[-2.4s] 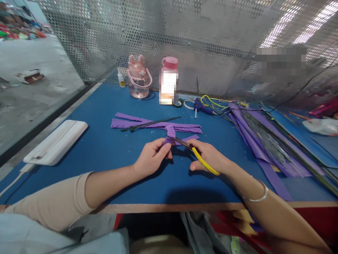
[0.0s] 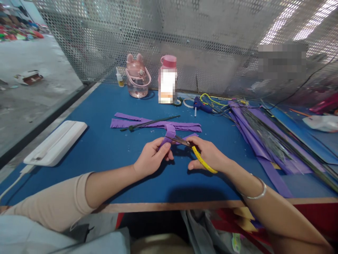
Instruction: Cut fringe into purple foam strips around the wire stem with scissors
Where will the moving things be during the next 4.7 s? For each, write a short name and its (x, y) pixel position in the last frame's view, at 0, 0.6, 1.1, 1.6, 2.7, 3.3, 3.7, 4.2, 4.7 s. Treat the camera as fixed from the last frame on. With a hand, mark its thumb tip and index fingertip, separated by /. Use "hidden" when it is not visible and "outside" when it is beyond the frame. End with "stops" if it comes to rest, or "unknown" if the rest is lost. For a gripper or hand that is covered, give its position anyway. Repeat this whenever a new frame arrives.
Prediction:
left hand: (171, 143)/(173, 149) (172, 148)/(172, 158) (171, 144)/(174, 151) (173, 145)/(172, 157) (173, 145)/(170, 162) (172, 144)/(171, 156) (170, 144)/(170, 157) (170, 145)/(170, 158) (168, 142)/(169, 154)
right hand: (184, 168)/(183, 143) (182, 161)/(183, 152) (184, 155)/(183, 151) (183, 172)/(181, 149) (184, 171)/(181, 150) (183, 157)/(183, 150) (184, 173)/(181, 146) (182, 161)/(184, 154) (183, 172)/(181, 146)

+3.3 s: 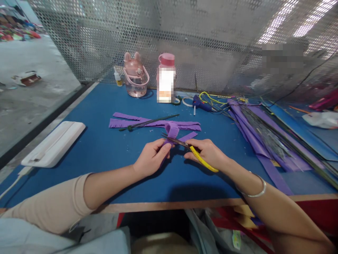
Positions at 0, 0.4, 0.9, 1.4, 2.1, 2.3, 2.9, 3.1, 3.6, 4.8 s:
purple foam strip: (173, 129) (172, 129) (173, 129) (171, 127) (174, 128) (175, 124) (180, 122) (181, 120) (180, 128) (159, 118)
left hand: (171, 143)/(170, 155) (169, 143)/(170, 156) (169, 144)/(169, 158) (167, 142)/(168, 154) (169, 145)/(169, 158) (169, 142)/(170, 152) (167, 141)/(166, 150) (168, 142)/(166, 151) (169, 144)/(168, 151) (150, 123)/(149, 137)
right hand: (182, 156)/(183, 149) (183, 172)/(180, 145) (181, 160)/(183, 153) (182, 171)/(181, 145) (181, 158)/(182, 150) (181, 160)/(182, 145) (178, 168)/(177, 146) (181, 172)/(177, 148) (179, 161)/(179, 152) unknown

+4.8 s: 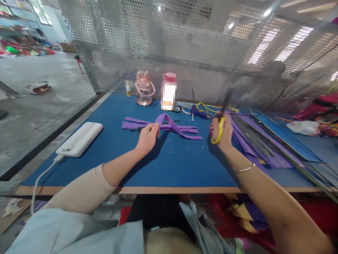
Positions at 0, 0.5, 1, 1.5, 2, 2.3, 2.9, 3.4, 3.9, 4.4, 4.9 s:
scissors with yellow and red handles: hidden (237, 135) (238, 143) (183, 145) (183, 147) (185, 147) (194, 125) (194, 140) stops
purple foam strip: (165, 119) (167, 121) (170, 124) (167, 127) (171, 128) (166, 126) (164, 115) (167, 119) (173, 125) (164, 118) (175, 125)
left hand: (158, 123)/(157, 135) (163, 127)/(164, 133) (166, 128)/(168, 136) (167, 131)/(166, 141) (169, 132)/(169, 140) (164, 129)/(164, 138) (162, 125)/(164, 131) (166, 130)/(166, 135) (172, 135)/(174, 136) (164, 129)/(164, 134) (173, 136)/(173, 142)

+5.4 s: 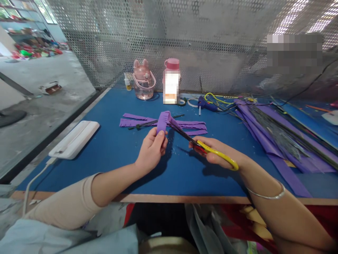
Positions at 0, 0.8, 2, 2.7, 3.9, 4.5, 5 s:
scissors with yellow and red handles: (200, 144) (198, 145) (195, 148) (193, 147) (192, 146) (191, 148) (193, 144)
purple foam strip: (165, 118) (168, 128) (175, 122) (172, 124) (173, 123) (174, 125) (170, 122)
left hand: (166, 130)/(167, 136) (170, 134)/(172, 133) (172, 136)/(171, 143) (170, 135)/(171, 144) (171, 138)/(171, 146) (172, 140)/(171, 150) (170, 138)/(172, 146)
right hand: (210, 158)/(191, 150) (202, 159)/(189, 149) (197, 161)/(187, 154) (186, 156)/(187, 152) (183, 159)/(184, 145) (182, 160)/(181, 144) (184, 164)/(184, 139)

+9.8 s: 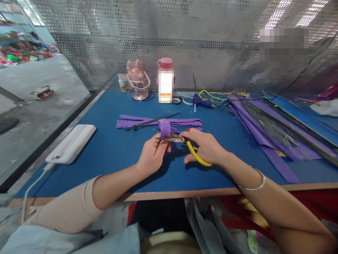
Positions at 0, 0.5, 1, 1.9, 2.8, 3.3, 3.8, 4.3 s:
right hand: (181, 163)/(179, 137) (181, 157)/(179, 139) (183, 165)/(185, 134) (182, 155)/(180, 139) (197, 165)/(182, 147) (187, 159)/(182, 148) (192, 168)/(181, 144) (184, 158)/(180, 146)

